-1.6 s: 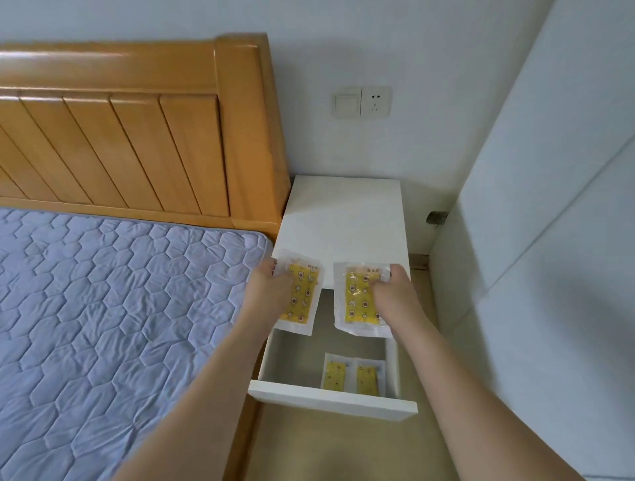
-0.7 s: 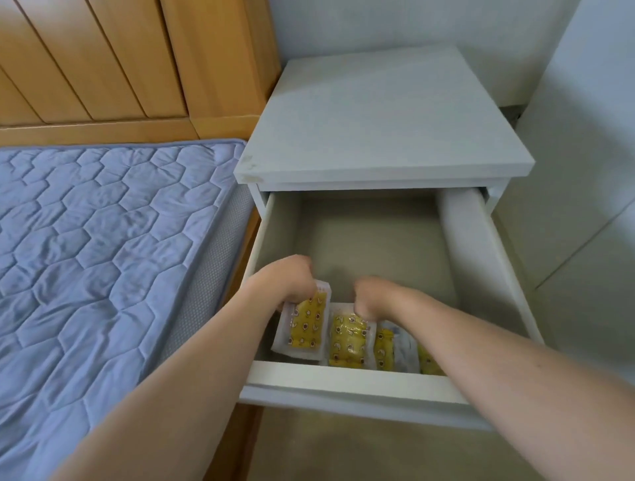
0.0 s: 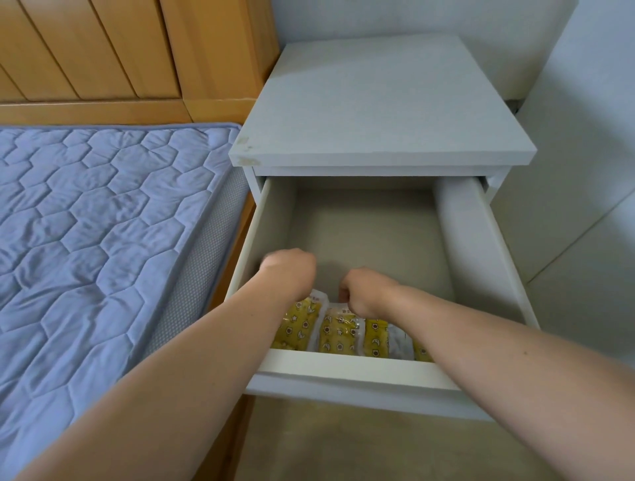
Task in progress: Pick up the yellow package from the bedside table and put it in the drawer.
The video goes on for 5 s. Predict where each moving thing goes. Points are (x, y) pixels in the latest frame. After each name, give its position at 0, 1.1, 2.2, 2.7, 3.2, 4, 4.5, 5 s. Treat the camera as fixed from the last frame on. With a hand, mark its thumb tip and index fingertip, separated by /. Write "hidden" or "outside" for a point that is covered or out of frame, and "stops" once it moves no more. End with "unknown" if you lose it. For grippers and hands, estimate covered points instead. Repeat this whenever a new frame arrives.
yellow package with white border: (299, 323) (300, 338) (278, 338) (278, 338) hidden hidden hidden hidden
left hand: (293, 277)/(299, 280) (289, 305)/(287, 303) unknown

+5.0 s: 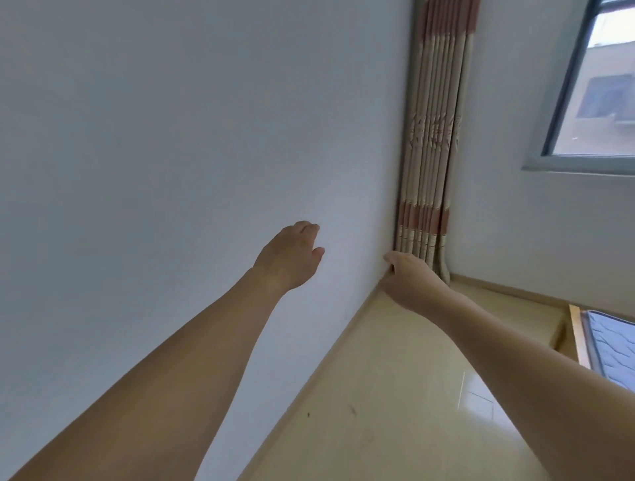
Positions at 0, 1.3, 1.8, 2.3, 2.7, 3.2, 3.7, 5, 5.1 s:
left hand: (320, 244)/(314, 222) (478, 148)/(480, 141) (552, 137)/(557, 131) outside outside outside outside outside outside
right hand: (387, 278)/(384, 252) (496, 158)/(503, 152) (569, 150)/(580, 146) outside outside outside outside outside outside

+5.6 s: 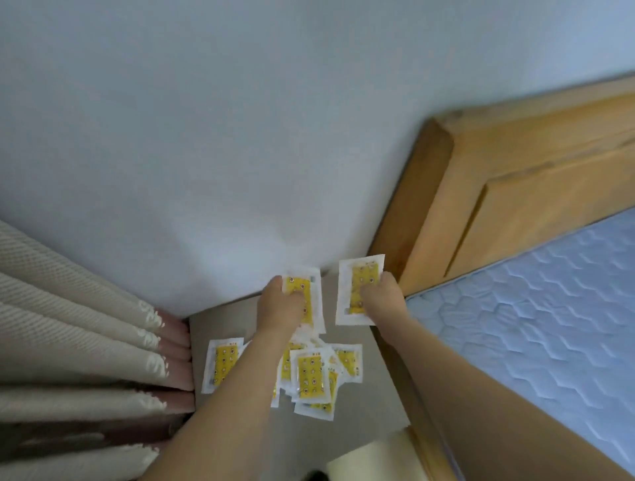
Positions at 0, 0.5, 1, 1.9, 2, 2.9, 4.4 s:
yellow package with white border: (302, 300) outside hidden hidden hidden hidden hidden
yellow package with white border: (361, 289) outside hidden hidden hidden hidden hidden
left hand: (296, 292)/(298, 291) outside unknown
right hand: (368, 286)/(366, 281) outside unknown

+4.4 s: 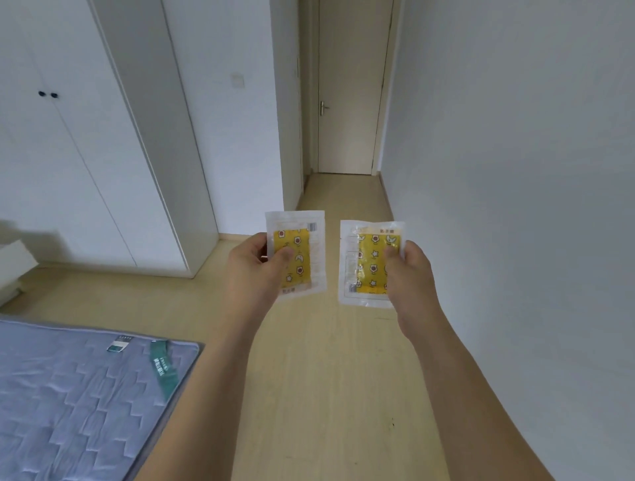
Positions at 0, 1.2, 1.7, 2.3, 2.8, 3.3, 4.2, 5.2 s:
yellow package with white border: (295, 255) (144, 130) (79, 122) outside outside outside outside outside
yellow package with white border: (372, 263) (179, 134) (104, 123) outside outside outside outside outside
left hand: (287, 247)/(294, 238) (135, 133)/(136, 128) (68, 127)/(65, 124) outside outside outside outside outside
right hand: (392, 247)/(379, 247) (182, 128)/(178, 129) (106, 122)/(102, 122) outside outside outside outside outside

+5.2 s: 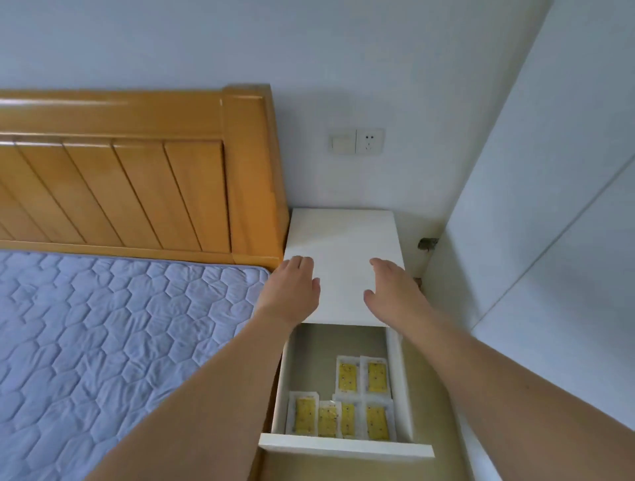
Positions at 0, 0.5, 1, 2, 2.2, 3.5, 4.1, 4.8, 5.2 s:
left hand: (316, 273)/(310, 262) outside unknown
right hand: (371, 288)/(373, 264) (82, 174)/(91, 131) unknown

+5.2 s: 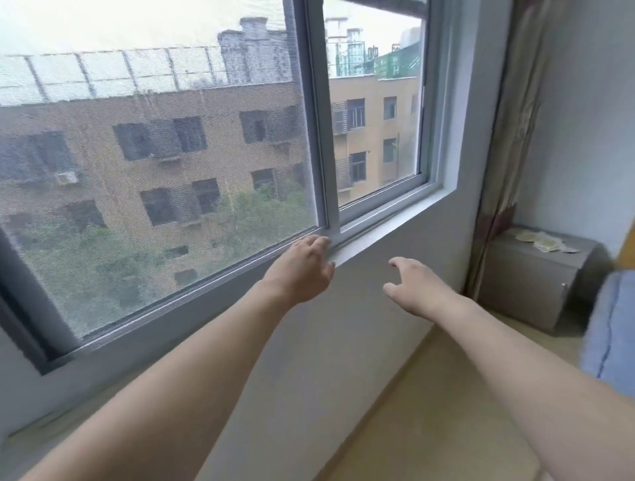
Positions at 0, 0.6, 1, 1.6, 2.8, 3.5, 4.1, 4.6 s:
yellow package with white border: hidden hidden (527, 230) (527, 230) (530, 233) (543, 216) (612, 168) outside
yellow package with white border: hidden hidden (546, 238) (546, 238) (548, 244) (560, 227) (632, 186) outside
left hand: (331, 260)/(327, 238) (448, 208)/(452, 198) (492, 174)/(492, 172) (524, 160)/(522, 161) (532, 236)/(519, 232) (542, 219)/(541, 219) (615, 174)/(618, 173) outside
right hand: (389, 281)/(390, 259) (479, 227)/(488, 217) (534, 185)/(542, 179) (558, 172)/(567, 170) (544, 240)/(558, 245) (565, 225)/(564, 225) outside outside

